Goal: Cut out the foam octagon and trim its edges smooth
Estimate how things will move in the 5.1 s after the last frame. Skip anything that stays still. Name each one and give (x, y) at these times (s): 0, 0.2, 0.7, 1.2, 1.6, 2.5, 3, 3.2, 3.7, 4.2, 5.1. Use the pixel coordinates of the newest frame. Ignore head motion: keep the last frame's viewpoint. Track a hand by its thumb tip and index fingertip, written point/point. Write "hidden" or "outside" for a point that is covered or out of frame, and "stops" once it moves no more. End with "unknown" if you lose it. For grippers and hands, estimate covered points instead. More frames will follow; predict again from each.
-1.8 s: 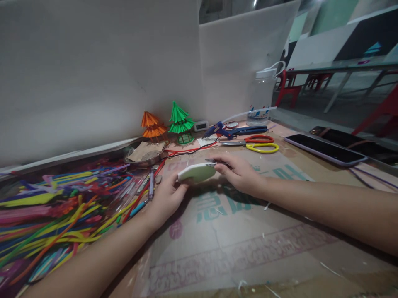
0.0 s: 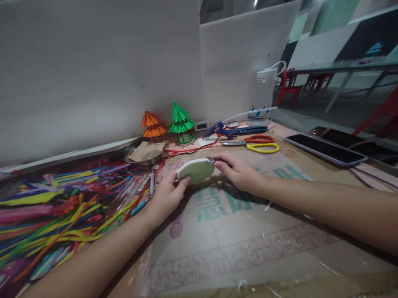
small metal scissors: (213, 161) (214, 163) (213, 164) (214, 167) (213, 167) (213, 168) (214, 163) (214, 168) (214, 172) (214, 161) (213, 171)
right hand: (214, 162)/(207, 161) (214, 164)/(206, 163) (213, 167)/(207, 163) (213, 170)/(208, 166) (213, 169)/(209, 167) (213, 172)/(208, 168) (214, 165)/(208, 163) (213, 171)/(207, 168) (212, 175)/(206, 172) (215, 163)/(208, 161) (213, 174)/(207, 171)

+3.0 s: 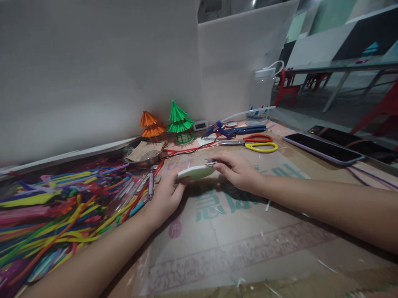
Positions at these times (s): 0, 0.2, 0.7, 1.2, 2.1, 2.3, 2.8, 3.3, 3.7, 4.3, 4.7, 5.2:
small metal scissors: (213, 162) (213, 168) (213, 171) (213, 161) (212, 171) (212, 171) (212, 162) (213, 166) stops
right hand: (213, 165)/(207, 163) (212, 171)/(206, 167) (211, 175)/(205, 171) (214, 163)/(207, 161) (212, 174)/(206, 170) (212, 172)/(206, 172) (213, 164)/(206, 162) (213, 168)/(206, 165) (213, 167)/(207, 168) (212, 170)/(207, 168) (212, 170)/(207, 170) (213, 168)/(207, 167)

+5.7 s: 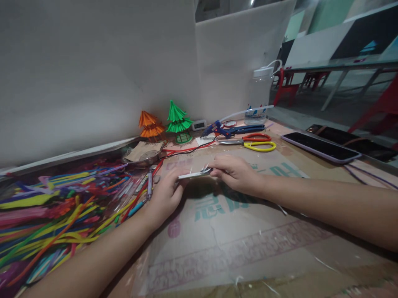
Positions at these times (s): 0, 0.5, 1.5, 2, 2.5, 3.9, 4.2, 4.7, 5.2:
small metal scissors: (210, 170) (214, 158) (222, 165) (227, 156) (227, 160) (214, 162) (214, 162) stops
left hand: (185, 179)/(192, 176) (187, 179)/(187, 170) (192, 178)/(191, 170) (191, 176)/(188, 170) (193, 181)/(192, 172) (192, 180)/(188, 168) (191, 180)/(189, 169) (191, 182)/(189, 173) (192, 184)/(190, 173)
right hand: (210, 172)/(206, 172) (211, 163)/(206, 158) (213, 166)/(202, 158) (215, 157)/(220, 164) (214, 159)/(215, 167) (211, 166)/(203, 159) (211, 167)/(203, 160) stops

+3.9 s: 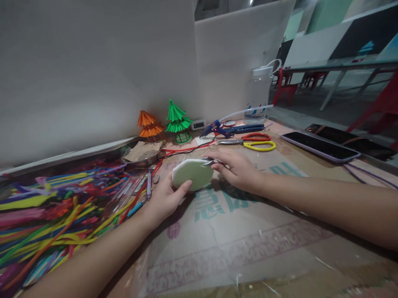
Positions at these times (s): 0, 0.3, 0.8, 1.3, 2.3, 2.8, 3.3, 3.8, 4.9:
small metal scissors: (213, 161) (213, 162) (214, 163) (215, 165) (214, 165) (215, 165) (218, 171) (213, 166) (211, 169)
left hand: (191, 180)/(187, 168) (190, 180)/(189, 169) (190, 182)/(189, 173) (191, 184)/(190, 173) (191, 184)/(190, 175) (192, 184)/(192, 175) (191, 183)/(192, 181) (185, 179)/(187, 175) (186, 179)/(190, 176)
right hand: (211, 165)/(202, 159) (211, 167)/(203, 160) (211, 166)/(204, 162) (211, 168)/(203, 163) (211, 169)/(203, 163) (212, 167)/(204, 165) (216, 173)/(208, 171) (209, 169)/(204, 166) (210, 171)/(206, 171)

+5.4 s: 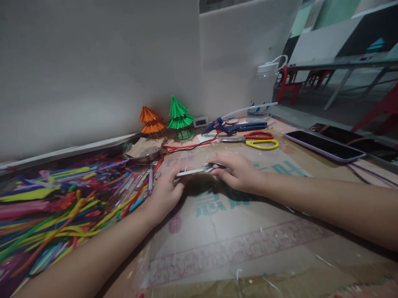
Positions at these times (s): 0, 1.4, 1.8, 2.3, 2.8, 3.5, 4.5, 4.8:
small metal scissors: (213, 166) (219, 158) (216, 172) (229, 167) (222, 170) (212, 166) stops
left hand: (187, 176)/(192, 172) (190, 171)/(190, 162) (187, 180)/(194, 173) (188, 176)/(192, 169) (194, 176)/(191, 168) (186, 176)/(191, 172) stops
right hand: (211, 171)/(206, 166) (211, 163)/(208, 159) (212, 174)/(206, 170) (216, 167)/(214, 169) (213, 170)/(210, 171) (212, 169)/(204, 163) stops

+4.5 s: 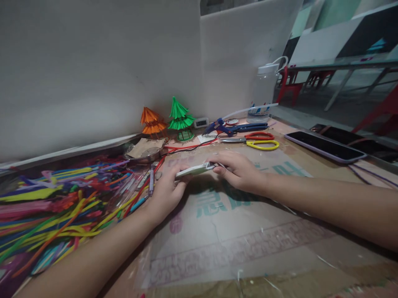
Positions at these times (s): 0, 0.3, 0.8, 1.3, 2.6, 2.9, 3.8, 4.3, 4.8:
green and white foam octagon: (193, 171) (194, 173) (194, 172) (194, 173) (196, 173) (198, 176) (198, 178) (187, 162) (189, 164)
small metal scissors: (215, 166) (215, 166) (215, 165) (215, 165) (214, 166) (210, 173) (208, 175) (223, 141) (264, 150)
left hand: (188, 176)/(192, 172) (189, 178)/(192, 172) (188, 178)/(192, 171) (189, 178)/(193, 172) (189, 179)/(194, 175) (190, 181)/(196, 177) (190, 183)/(196, 177) (183, 167)/(184, 158) (186, 168)/(186, 160)
right hand: (213, 168)/(207, 164) (213, 169)/(206, 164) (213, 168)/(207, 163) (213, 168)/(207, 164) (212, 171)/(205, 165) (211, 178)/(203, 171) (211, 178)/(203, 173) (222, 142)/(228, 154) (260, 144)/(257, 139)

